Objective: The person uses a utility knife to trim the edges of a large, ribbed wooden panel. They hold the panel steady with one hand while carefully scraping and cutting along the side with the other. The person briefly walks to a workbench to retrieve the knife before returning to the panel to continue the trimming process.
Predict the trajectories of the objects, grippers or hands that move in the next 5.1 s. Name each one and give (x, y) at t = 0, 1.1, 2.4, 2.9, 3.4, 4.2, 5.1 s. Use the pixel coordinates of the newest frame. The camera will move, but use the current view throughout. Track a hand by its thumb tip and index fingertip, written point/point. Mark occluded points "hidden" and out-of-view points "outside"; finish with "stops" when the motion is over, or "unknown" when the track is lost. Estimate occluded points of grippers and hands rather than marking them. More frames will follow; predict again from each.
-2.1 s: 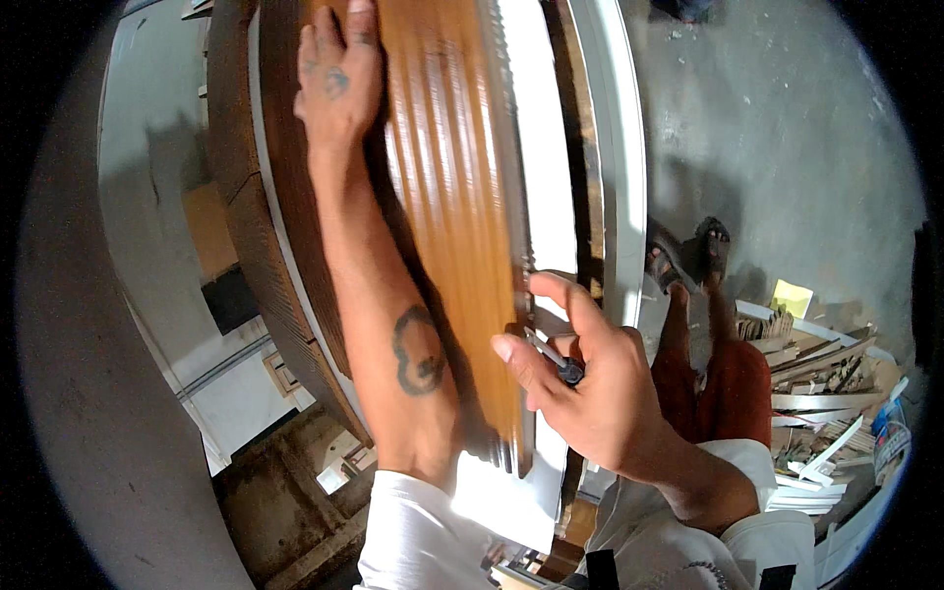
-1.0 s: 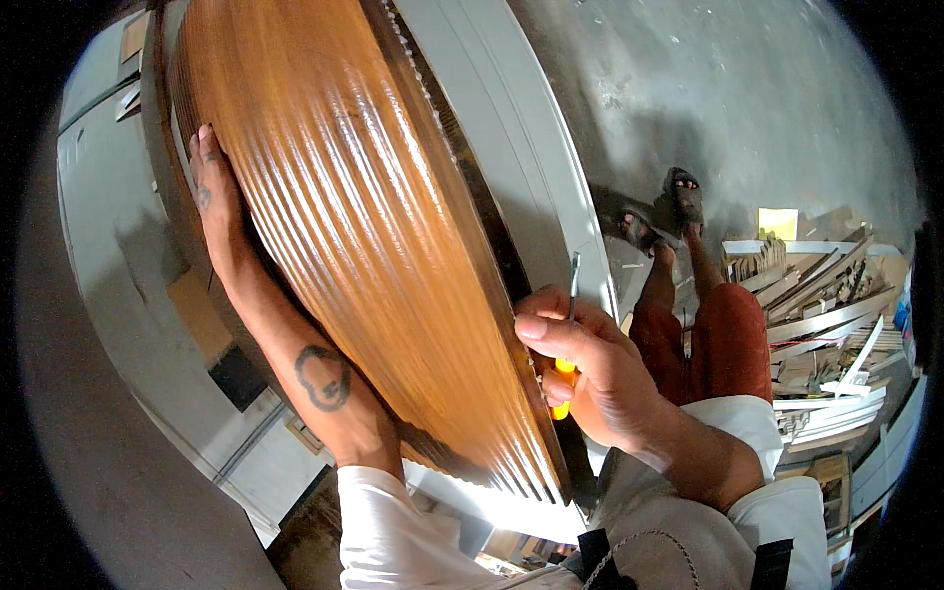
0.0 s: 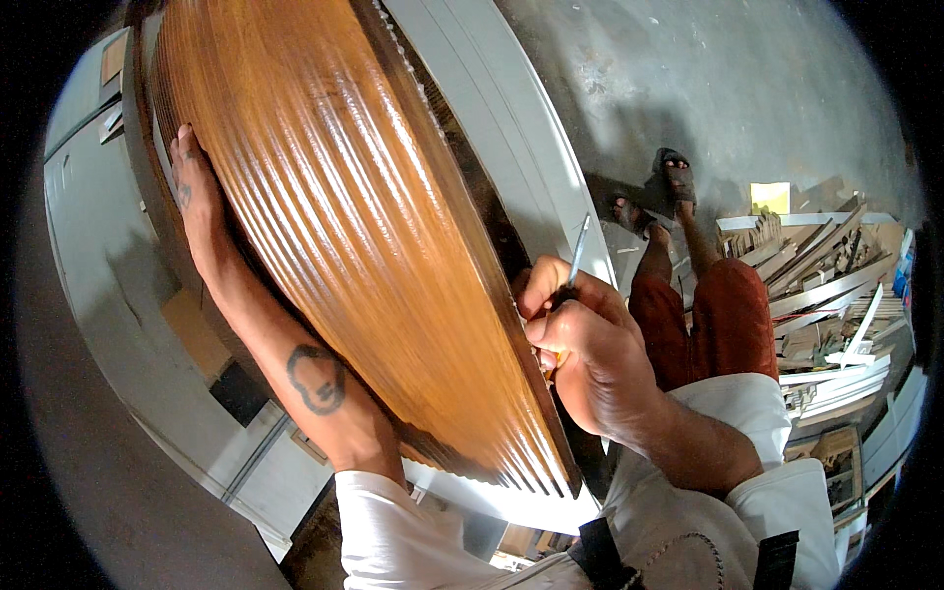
yellow and black flathead screwdriver: (565, 296) (602, 336) (596, 364) (557, 356) (600, 374) (612, 336) (606, 263)
right hand: (540, 330)/(536, 322) (537, 334)/(543, 325) (535, 368)/(530, 326) (547, 352)/(557, 344) (546, 377)/(545, 345) (548, 341)/(536, 309) (537, 271)/(561, 288)

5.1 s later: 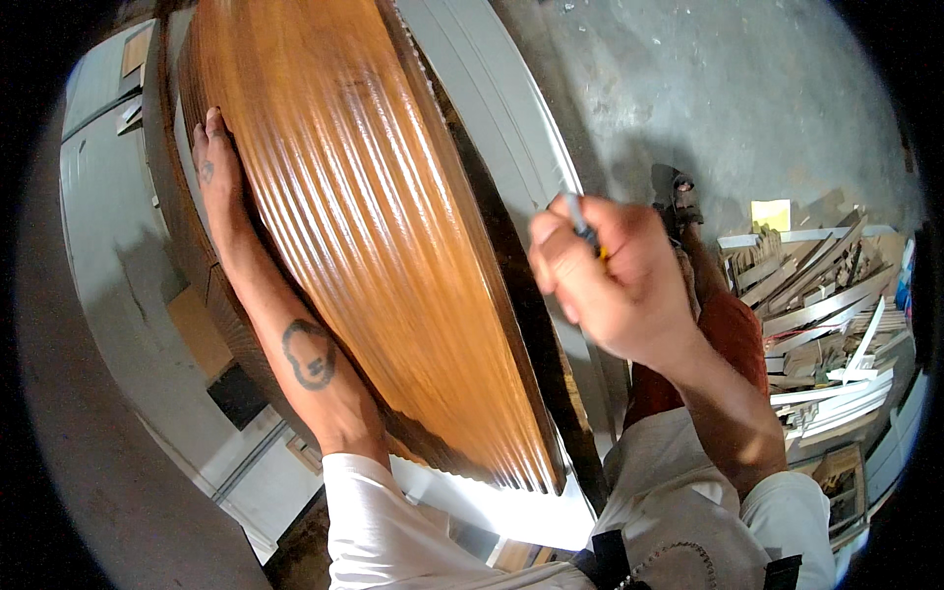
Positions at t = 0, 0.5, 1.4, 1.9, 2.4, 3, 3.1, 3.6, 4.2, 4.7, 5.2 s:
ribbed brown wooden panel: (372, 218) (373, 221) (375, 216) (374, 220) (339, 184) (351, 166) (343, 176) (349, 174) (328, 165) (313, 178) (314, 181)
yellow and black flathead screwdriver: (587, 236) (564, 243) (536, 274) (605, 204) (598, 178) (511, 137) (499, 137) (501, 126) (538, 152) (515, 161) (514, 164)
left hand: (212, 110)/(203, 118) (217, 104)/(201, 116) (218, 101)/(200, 125) (218, 98)/(194, 125) (204, 86)/(203, 115) (204, 73)/(206, 95) (196, 79)/(200, 100) (204, 78)/(211, 92) (205, 66)/(211, 85) (197, 83)/(203, 96) (199, 85)/(204, 98)
right hand: (523, 240)/(547, 262) (514, 262)/(520, 262) (517, 272)/(527, 259) (555, 218)/(569, 223) (530, 161)/(536, 197) (485, 146)/(484, 127) (474, 143)/(482, 122) (482, 124)/(491, 110) (452, 160)/(458, 111) (408, 195)/(448, 105) (414, 193)/(445, 106)

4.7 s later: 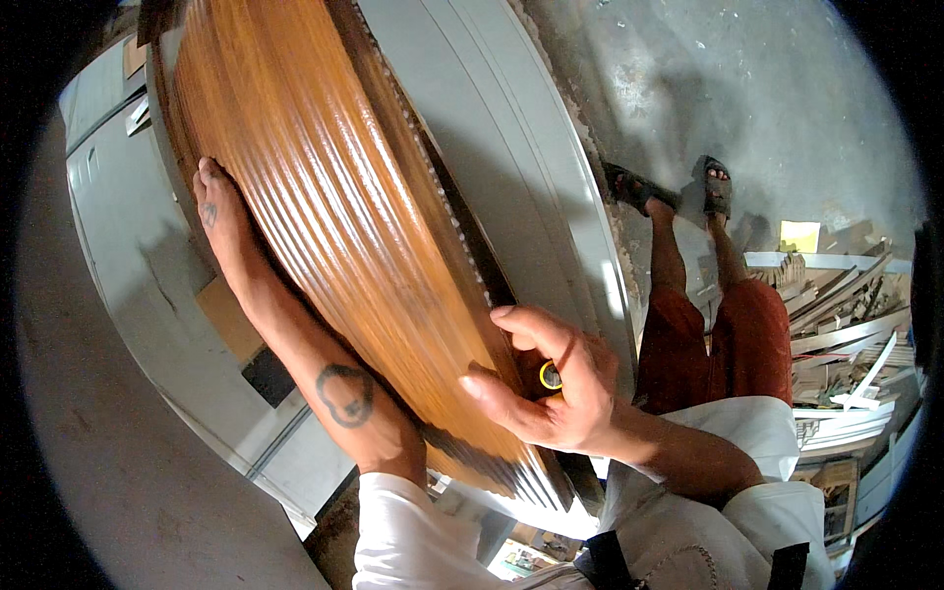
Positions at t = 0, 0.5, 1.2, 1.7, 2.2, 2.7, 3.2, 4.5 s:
ribbed brown wooden panel: (347, 243) (348, 246) (363, 243) (370, 244) (366, 241) (362, 242) (360, 238) (356, 235)
right hand: (462, 387)/(495, 307) (467, 384)/(492, 303) (480, 363)/(502, 307) (487, 358)/(514, 313) (475, 367)/(510, 331) (482, 367)/(510, 334) (473, 373)/(512, 353) (473, 352)/(504, 307)

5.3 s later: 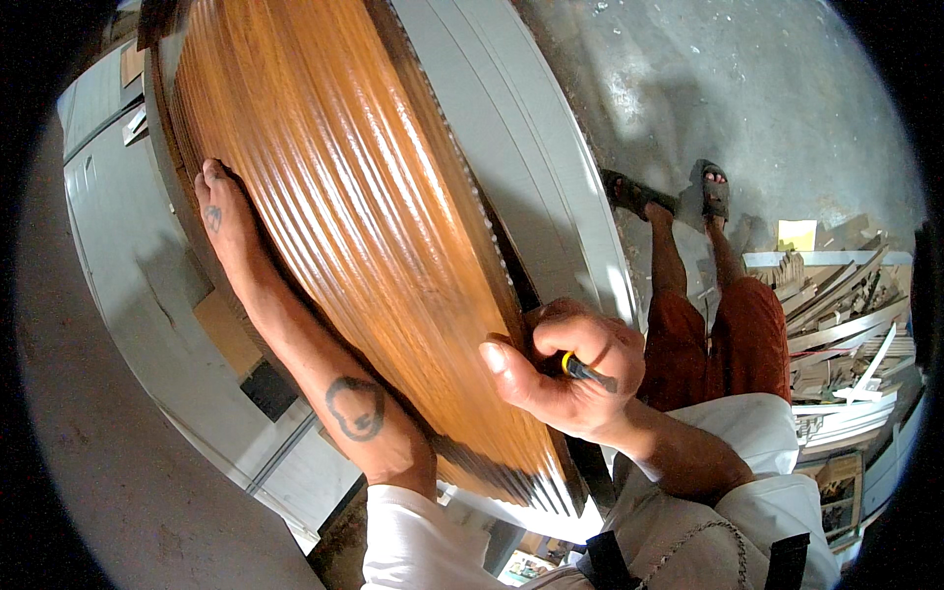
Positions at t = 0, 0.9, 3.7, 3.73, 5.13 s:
ribbed brown wooden panel: (366, 243) (365, 242) (364, 242) (363, 243) (337, 192)
yellow and black flathead screwdriver: (580, 367) (585, 368) (576, 341) (573, 342) (547, 218)
left hand: (203, 153)/(206, 165) (205, 148)/(210, 161) (205, 164)/(215, 162) (202, 166)/(213, 165) (345, 336)/(322, 264)
right hand: (494, 358)/(528, 313) (486, 360)/(530, 322) (484, 338)/(519, 291) (483, 341)/(519, 295) (457, 228)/(465, 223)

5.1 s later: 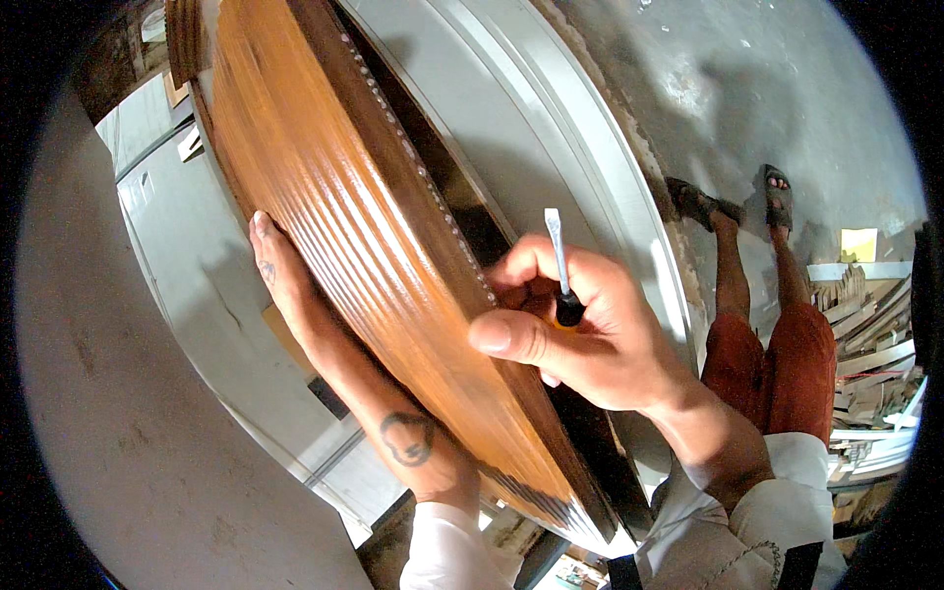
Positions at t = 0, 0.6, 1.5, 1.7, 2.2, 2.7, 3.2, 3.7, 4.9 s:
ribbed brown wooden panel: (376, 258) (395, 259) (405, 252) (403, 252) (391, 253) (389, 252) (384, 263) (386, 254) (388, 265)
yellow and black flathead screwdriver: (568, 304) (568, 302) (538, 283) (544, 275) (567, 378) (554, 380) (559, 400) (565, 401) (568, 421)
left hand: (386, 398)/(369, 320) (257, 227)/(260, 217) (255, 213)/(262, 204) (256, 212)/(260, 211) (254, 216)/(259, 211) (252, 228)/(256, 215) (249, 217)/(256, 210) stops
right hand: (473, 327)/(489, 305) (496, 285)/(495, 313) (470, 256)/(489, 293) (482, 247)/(487, 288) (490, 351)/(488, 290) (474, 365)/(490, 330) (488, 378)/(501, 339) (487, 374)/(500, 335) (496, 393)/(508, 358)

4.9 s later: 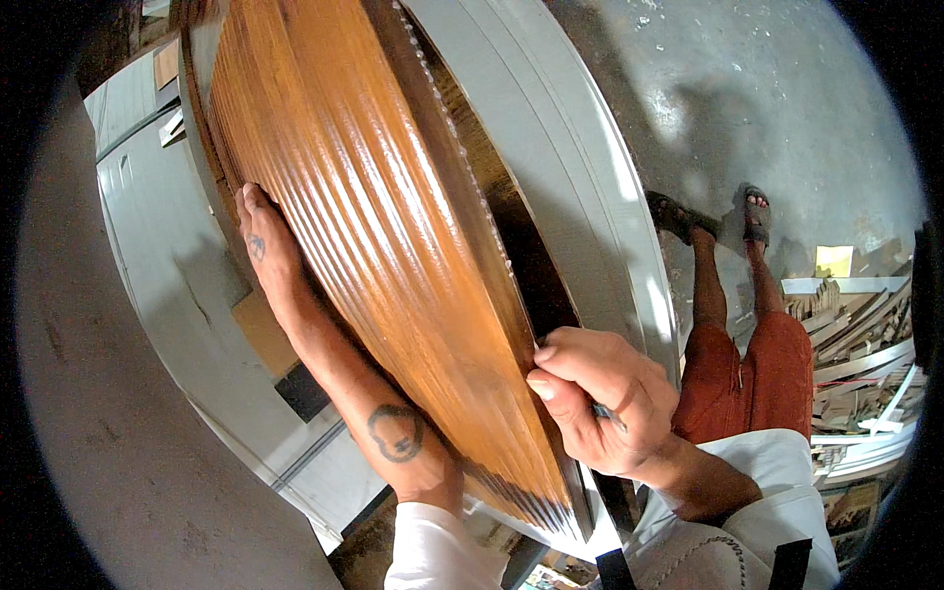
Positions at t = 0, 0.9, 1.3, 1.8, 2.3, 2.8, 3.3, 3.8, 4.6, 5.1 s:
ribbed brown wooden panel: (381, 258) (389, 245) (392, 234) (393, 233) (393, 235) (394, 236) (391, 236) (383, 232) (384, 241) (380, 245)
yellow and black flathead screwdriver: (603, 412) (605, 368) (549, 264) (552, 266) (552, 262) (556, 267) (557, 274) (557, 285) (562, 317) (569, 333)
right hand: (523, 387)/(546, 347) (508, 365)/(532, 292) (439, 274)/(478, 121) (445, 258)/(475, 141) (439, 253)/(481, 181) (444, 246)/(480, 178) (451, 258)/(486, 182) (439, 269)/(487, 224) (446, 325)/(499, 232) (457, 336)/(501, 242)

